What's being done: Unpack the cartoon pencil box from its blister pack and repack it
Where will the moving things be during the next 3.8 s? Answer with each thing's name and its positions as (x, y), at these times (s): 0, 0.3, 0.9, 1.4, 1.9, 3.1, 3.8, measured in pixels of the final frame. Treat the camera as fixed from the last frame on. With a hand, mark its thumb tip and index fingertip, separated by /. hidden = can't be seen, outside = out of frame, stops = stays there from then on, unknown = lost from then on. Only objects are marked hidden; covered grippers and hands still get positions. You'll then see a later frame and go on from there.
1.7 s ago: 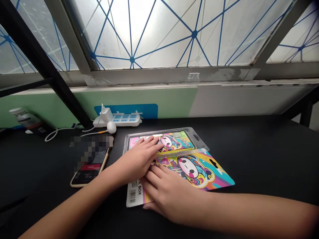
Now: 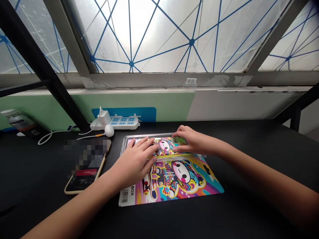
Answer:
green cartoon pencil box: (159, 147) (158, 147) (162, 154) (169, 186) (173, 185) (175, 182) (170, 183)
left hand: (155, 157)/(159, 147) (149, 152)/(148, 141) (135, 165)/(140, 153) (140, 209)/(140, 176) (137, 207)/(134, 168) (138, 203)/(136, 176) (131, 195)/(126, 166)
right hand: (173, 150)/(171, 139) (172, 151)/(172, 140) (191, 158)/(187, 151) (205, 199)/(194, 191) (209, 193)/(199, 170) (215, 191)/(204, 172) (202, 176)/(206, 181)

